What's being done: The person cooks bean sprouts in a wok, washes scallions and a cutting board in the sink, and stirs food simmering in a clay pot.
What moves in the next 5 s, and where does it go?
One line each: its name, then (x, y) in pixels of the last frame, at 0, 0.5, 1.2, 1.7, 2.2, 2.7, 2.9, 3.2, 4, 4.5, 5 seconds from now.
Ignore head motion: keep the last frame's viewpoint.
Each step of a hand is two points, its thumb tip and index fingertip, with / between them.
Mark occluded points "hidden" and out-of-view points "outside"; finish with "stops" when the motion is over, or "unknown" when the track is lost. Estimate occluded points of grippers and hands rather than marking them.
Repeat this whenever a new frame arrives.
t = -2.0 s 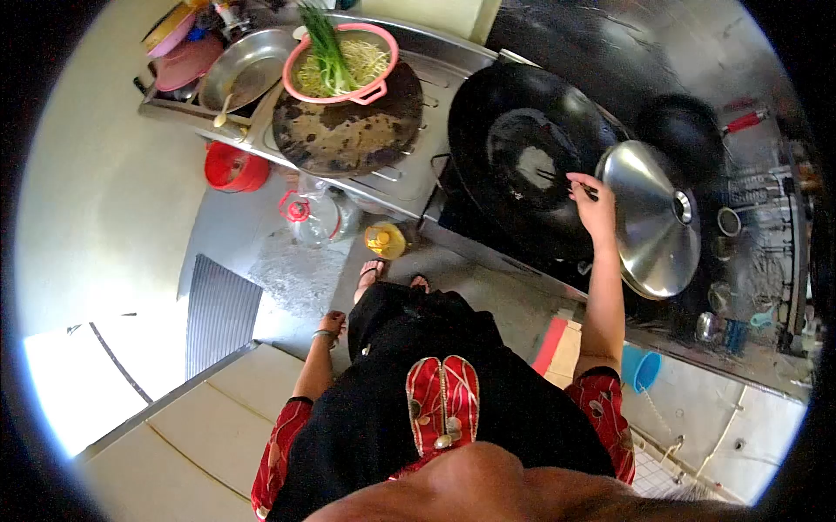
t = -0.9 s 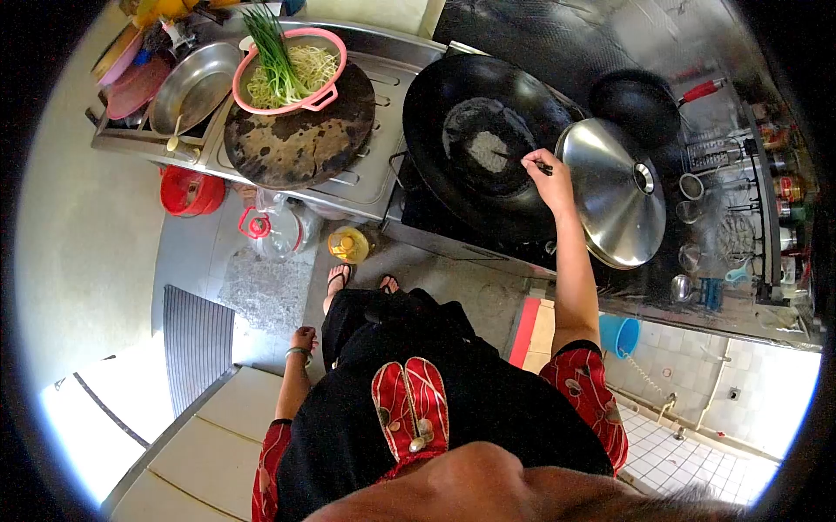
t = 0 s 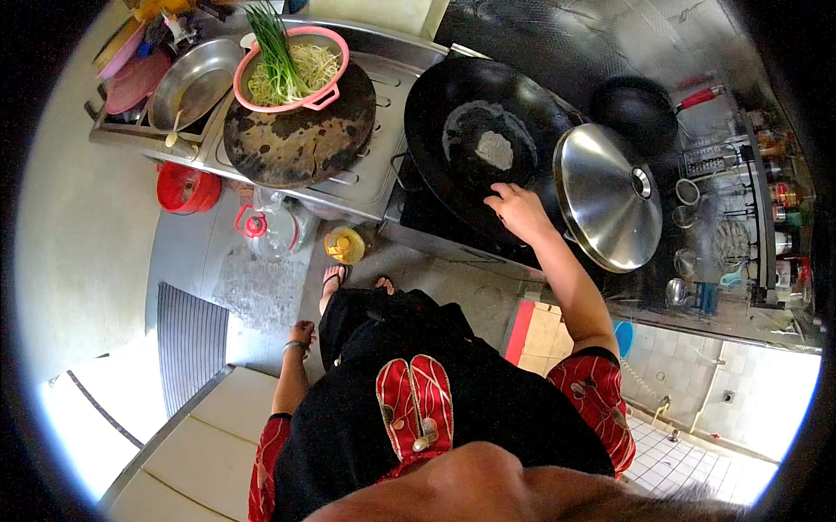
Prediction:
black chopsticks: (532, 150) (531, 140) (522, 150) (526, 158) (526, 166) (541, 165) (533, 165) (525, 170) hidden hidden hidden
left hand: (311, 322)/(314, 325) (313, 331)/(317, 333) (313, 330)/(316, 332) (313, 322)/(316, 323) (313, 327)/(316, 329) (312, 320)/(314, 322) (311, 322)/(314, 324) (313, 324)/(316, 327) (312, 322)/(316, 325) (311, 316)/(311, 317) (242, 184)/(242, 183)
right hand: (499, 207)/(492, 200) (537, 148)/(531, 142) (528, 152)/(524, 147) (536, 156)/(530, 153) (534, 163)/(529, 158) (542, 161)/(537, 158) (539, 164)/(534, 162) (533, 168)/(528, 166) (703, 157)/(683, 160) (627, 168)/(650, 166) (634, 157)/(653, 154)

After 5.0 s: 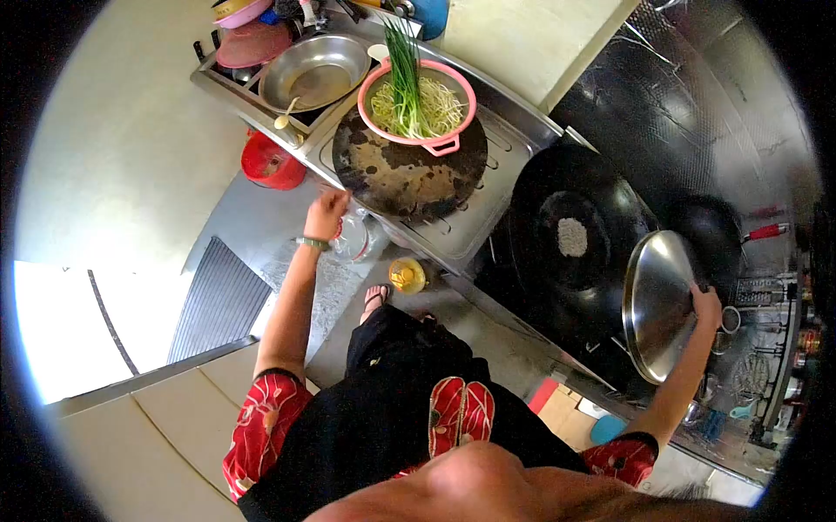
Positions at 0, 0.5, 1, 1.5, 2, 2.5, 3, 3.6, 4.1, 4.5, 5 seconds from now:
black chopsticks: hidden hidden hidden hidden hidden (660, 303) (647, 290) (614, 269) (580, 249) (546, 230) (541, 222)
steel wok lid: (661, 307) (656, 267) (635, 299) (621, 289) (608, 257) (571, 208) (546, 212) (425, 149) stops
pink-rimmed mesh colander: (417, 103) (417, 103) (417, 103) (417, 103) (417, 103) (417, 103) (417, 103) (411, 103) (459, 57) (517, 84) (491, 99)
bunch of scallions: (405, 82) (406, 77) (420, 68) (422, 32) (376, 26) (325, 52) (283, 74) (278, 92) (312, 101) (390, 114) (378, 139)
pile of bean sprouts: (428, 108) (428, 108) (428, 108) (428, 108) (428, 108) (428, 108) (428, 108) (412, 109) (457, 62) (515, 92) (487, 105)
left hand: (346, 199)/(345, 196) (418, 66)/(406, 66) (433, 57)/(427, 62) (433, 34)/(439, 30) (386, 15)/(386, 16) (305, 32)/(307, 35) (255, 59)/(257, 62) (237, 80)/(241, 83) (293, 81)/(297, 83) (371, 89)/(374, 94) (362, 119)/(368, 124)
right hand: (695, 286)/(712, 286) (699, 280)/(720, 267) (680, 320)/(705, 303) (669, 314)/(695, 298) (659, 279)/(686, 267) (616, 222)/(642, 215) (597, 208)/(630, 205) (442, 135)/(445, 147) (495, 91)/(491, 95) (567, 149)/(563, 156) (548, 157)/(544, 168)

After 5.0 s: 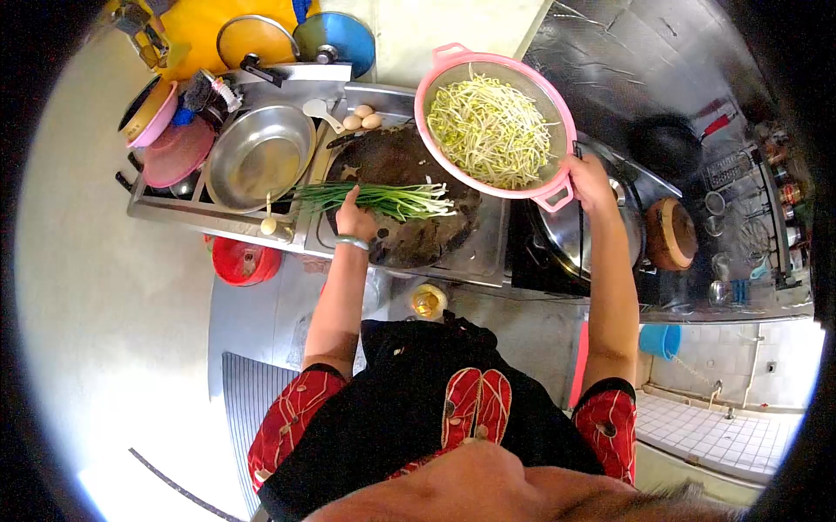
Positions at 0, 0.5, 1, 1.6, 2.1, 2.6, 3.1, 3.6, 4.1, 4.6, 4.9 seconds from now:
black chopsticks: (579, 215) (585, 206) (574, 188) (576, 196) (642, 208) (681, 217) hidden hidden hidden hidden hidden
steel wok lid: (588, 222) (588, 222) (588, 222) (588, 222) (652, 216) (635, 211) (724, 196) (730, 218) (722, 210) (691, 219) (672, 225)
pink-rimmed mesh colander: (495, 125) (493, 127) (475, 159) (472, 227) (435, 259) (405, 259) (618, 166) (643, 186) (641, 166) (612, 142) (603, 148)
bunch of scallions: (368, 198) (417, 193) stops
pile of bean sprouts: (489, 130) (480, 134) (459, 167) (442, 227) (412, 260) (385, 259) (566, 148) (581, 222) stops
left hand: (354, 186)/(361, 189) (379, 213)/(374, 208) (396, 111)/(412, 112) (386, 172)/(391, 175) (378, 281)/(381, 265) (354, 294)/(355, 287) (606, 177)/(607, 164) (632, 204)/(635, 199) (632, 174)/(633, 166) (598, 152)/(595, 147) (588, 159)/(580, 160)
right hand: (563, 159)/(561, 170) (564, 156)/(558, 165) (554, 169)/(552, 175) (563, 201)/(559, 205) (622, 189)/(630, 172) (633, 184)/(637, 170) (753, 182)/(748, 176) (764, 212)/(758, 206) (755, 208)/(747, 202) (721, 206)/(727, 201) (691, 206)/(701, 200)

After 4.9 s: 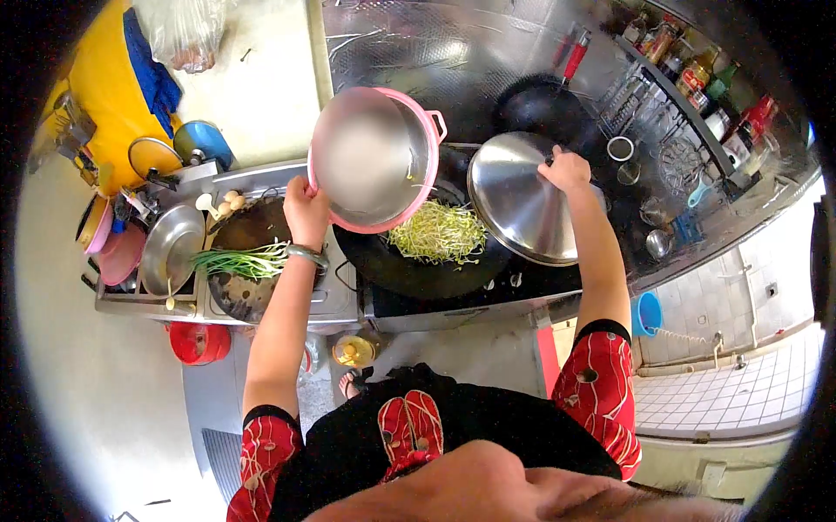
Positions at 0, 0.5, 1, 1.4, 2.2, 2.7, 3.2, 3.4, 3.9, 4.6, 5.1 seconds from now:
black chopsticks: hidden (576, 179) (500, 184) (463, 173) (462, 213) (381, 209) (425, 192) (447, 183) (437, 204) (482, 219) (448, 201)
pink-rimmed mesh colander: (374, 159) (379, 166) (398, 167) (384, 180) (374, 179) (377, 160) (337, 159) (284, 173) (212, 246) (200, 263) (195, 266)
left hand: (322, 188)/(312, 192) (329, 194)/(320, 197) (347, 191)/(338, 190) (332, 202)/(322, 199) (325, 202)/(318, 198) (325, 192)/(316, 191) (290, 198)/(283, 196) (240, 224)/(234, 225) (188, 304)/(177, 295) (179, 322)/(174, 319) (175, 320)/(169, 316)
right hand: (542, 167)/(559, 154) (530, 175)/(556, 162) (443, 179)/(441, 178) (414, 185)/(412, 180) (416, 214)/(420, 210) (360, 207)/(363, 195) (398, 199)/(410, 200) (434, 144)/(453, 164) (431, 205)/(431, 203) (473, 207)/(483, 207) (443, 191)/(451, 193)

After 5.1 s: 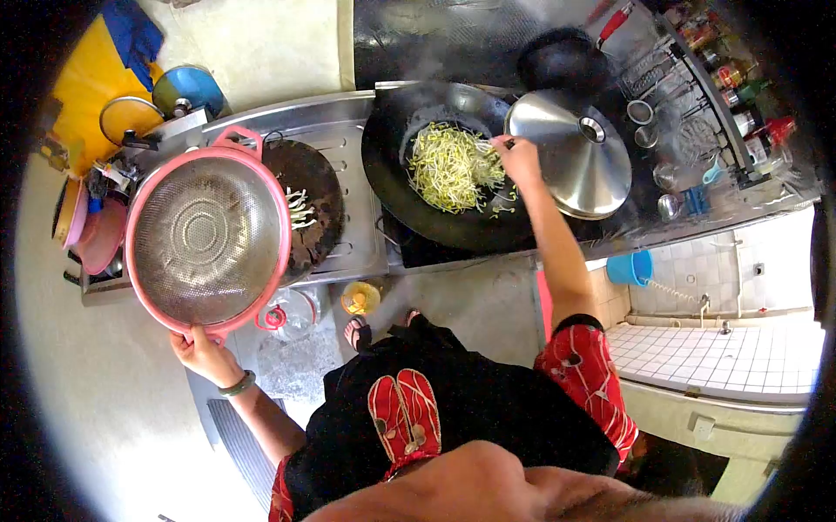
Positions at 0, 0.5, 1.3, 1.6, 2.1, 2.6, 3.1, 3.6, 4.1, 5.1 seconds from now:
black chopsticks: (498, 150) (521, 168) (526, 169) (484, 168) (486, 153) (479, 122) (475, 163) (484, 156) (492, 172) (522, 180)
pink-rimmed mesh colander: (208, 241) (207, 243) (215, 235) (218, 231) (213, 240) (211, 246) (212, 249) (214, 244) (221, 247) (227, 250)
left hand: (193, 317)/(185, 314) (196, 320)/(188, 318) (201, 309)/(193, 307) (202, 303)/(193, 303) (203, 318)/(194, 316) (205, 327)/(195, 324) (206, 331)/(198, 331) (209, 328)/(200, 325) (213, 327)/(204, 330) (218, 327)/(210, 334)
right hand: (494, 140)/(500, 141) (517, 155)/(527, 157) (526, 161)/(526, 158) (495, 150)/(494, 151) (497, 139)/(496, 140) (472, 115)/(472, 115) (482, 153)/(480, 154) (493, 150)/(493, 150) (500, 160)/(499, 158) (530, 164)/(527, 163)

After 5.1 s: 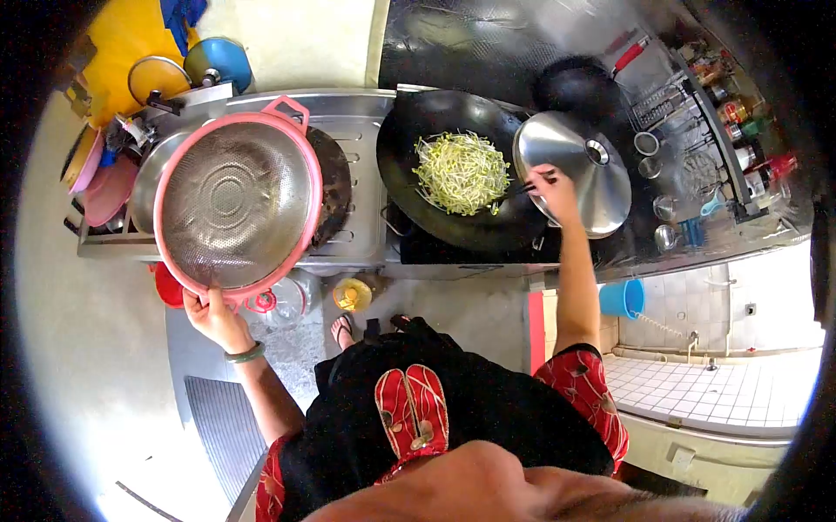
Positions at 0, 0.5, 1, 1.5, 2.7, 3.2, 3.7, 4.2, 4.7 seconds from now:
black chopsticks: (525, 188) (495, 174) (544, 136) hidden (732, 140) (477, 231) (361, 275) (214, 209) (206, 199)
pink-rimmed mesh colander: (238, 206) (235, 205) (234, 206) (247, 178) (212, 190) (100, 187) (125, 205) (156, 195) (151, 182)
left hand: (214, 279)/(205, 284) (212, 280)/(205, 287) (206, 292)/(193, 286) (218, 263)/(201, 251) (190, 269)/(181, 266) (105, 245)/(103, 249) (122, 232)/(121, 236) (145, 221)/(144, 222) (134, 203)/(131, 198)
right hand: (534, 173)/(532, 173) (500, 156)/(501, 158) (549, 118)/(546, 129) unknown

